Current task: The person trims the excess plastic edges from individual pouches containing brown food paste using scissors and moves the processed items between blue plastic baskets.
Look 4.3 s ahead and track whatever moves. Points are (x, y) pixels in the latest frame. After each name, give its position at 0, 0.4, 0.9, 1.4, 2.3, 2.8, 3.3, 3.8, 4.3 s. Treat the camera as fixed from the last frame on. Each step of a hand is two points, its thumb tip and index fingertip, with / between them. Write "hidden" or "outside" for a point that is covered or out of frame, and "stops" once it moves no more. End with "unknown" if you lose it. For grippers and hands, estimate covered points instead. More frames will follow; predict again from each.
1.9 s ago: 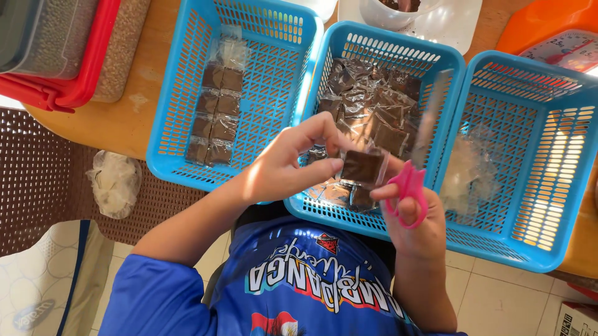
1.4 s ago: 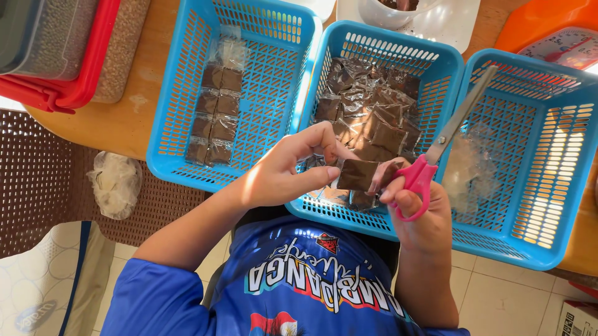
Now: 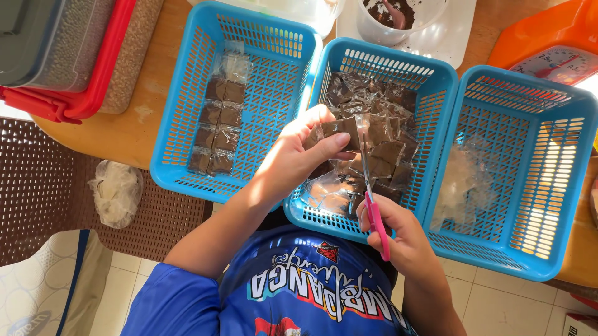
pink-handled scissors: (368, 187) (369, 185) (369, 184) (369, 184) (377, 182) (417, 167) (445, 172) (377, 205) (371, 186)
strip of brown paste pouches: (342, 136) (343, 137) (343, 138) (341, 139) (340, 145) (361, 165) (365, 161) (338, 117) (348, 137)
left hand: (346, 139)/(337, 139) (353, 139)/(349, 142) (352, 141)/(348, 143) (356, 140)/(349, 144) (359, 144)/(352, 148) (371, 162)/(377, 158) (359, 166)/(356, 158) (335, 122)/(328, 119) (349, 142)/(342, 142)
right hand: (373, 237)/(367, 232) (365, 223)/(364, 231) (365, 221)/(370, 235) (361, 220)/(368, 233) (370, 216)/(372, 229) (385, 205)/(378, 180) (403, 203)/(396, 174) (385, 253)/(363, 227) (365, 229)/(363, 225)

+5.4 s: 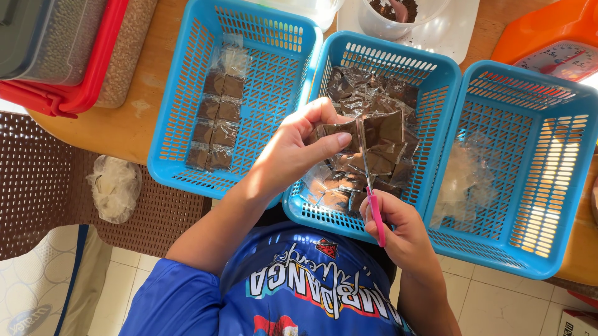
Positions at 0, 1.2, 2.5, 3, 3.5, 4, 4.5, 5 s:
pink-handled scissors: (369, 183) (440, 170) (370, 182) (371, 181) (373, 182) (412, 174) (433, 169) (431, 165)
strip of brown paste pouches: (346, 135) (368, 163) (356, 129) (357, 129) (352, 134) (353, 143) (366, 169) (368, 138)
left hand: (348, 139)/(338, 138) (372, 179)/(372, 160) (354, 138)/(350, 137) (354, 136)/(350, 137) (362, 143)/(356, 143) (365, 150)/(361, 143) (374, 181)/(371, 159) (367, 137)/(367, 145)
right hand: (363, 220)/(368, 230) (404, 204)/(396, 179) (364, 224)/(363, 223) (363, 217)/(367, 228) (365, 219)/(370, 228) (383, 211)/(375, 207) (400, 203)/(392, 180) (393, 205)/(390, 196)

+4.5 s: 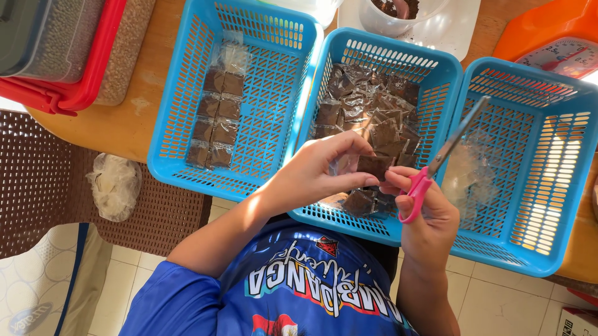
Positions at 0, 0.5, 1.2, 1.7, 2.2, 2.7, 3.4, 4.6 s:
pink-handled scissors: (434, 166) (432, 162) (362, 191) (370, 181) (371, 181) (370, 180) (426, 172) (494, 165)
strip of brown paste pouches: (366, 167) (369, 135) (360, 104) (371, 128) (370, 128) (366, 128) (352, 151) hidden
left hand: (375, 179)/(372, 157) (368, 135)/(367, 142) (339, 118)/(332, 117) (359, 136)/(354, 136) (357, 132)/(354, 137) (358, 136)/(354, 138) (368, 153)/(365, 148) (219, 117)/(226, 115)
right hand: (401, 201)/(393, 177) (394, 202)/(390, 194) (359, 240)/(359, 221) (361, 223)/(363, 219) (361, 218)/(365, 222) (361, 215)/(367, 225) (389, 206)/(379, 190) (486, 192)/(488, 206)

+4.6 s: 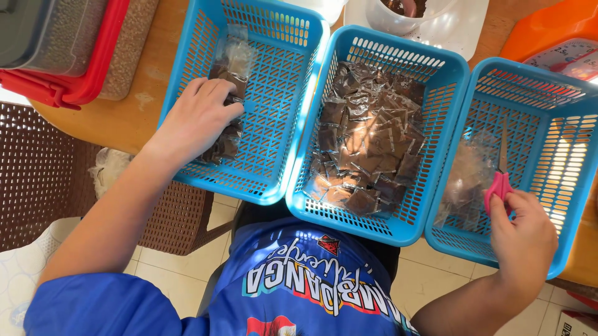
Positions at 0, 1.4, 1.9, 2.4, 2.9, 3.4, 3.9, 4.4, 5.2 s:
pink-handled scissors: (502, 168) (425, 144) (409, 190) (381, 182) (380, 178) (379, 177) (381, 178) (414, 172) (466, 160)
strip of brown paste pouches: (231, 112) (370, 178) (354, 126) (361, 126) (362, 128) (361, 127) (362, 133) (361, 138) (382, 168)
left hand: (226, 115)/(233, 112) (368, 186)/(366, 179) (356, 130)/(362, 121) (362, 126)/(351, 127) (366, 129)/(365, 130) (366, 126)/(365, 130) (369, 135)/(364, 139) (372, 136)/(370, 138) (385, 175)/(383, 162)
right hand: (494, 195)/(494, 208) (410, 184)/(395, 179) (412, 251)/(374, 211) (380, 236)/(372, 222) (375, 218)/(373, 225) (372, 213)/(376, 227) (370, 213)/(378, 228) (396, 212)/(384, 214) (428, 194)/(414, 168)

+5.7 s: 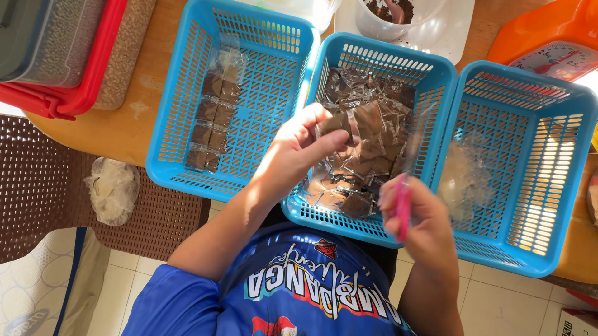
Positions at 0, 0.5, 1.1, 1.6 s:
pink-handled scissors: (408, 173) (366, 187) (368, 182) (369, 182)
left hand: (348, 138)/(346, 133) (353, 135)/(348, 134) (361, 140)/(354, 141) (353, 144)/(339, 143)
right hand: (384, 231)/(381, 211) (361, 238)/(359, 222) (360, 220)/(364, 225) (364, 216)/(368, 222)

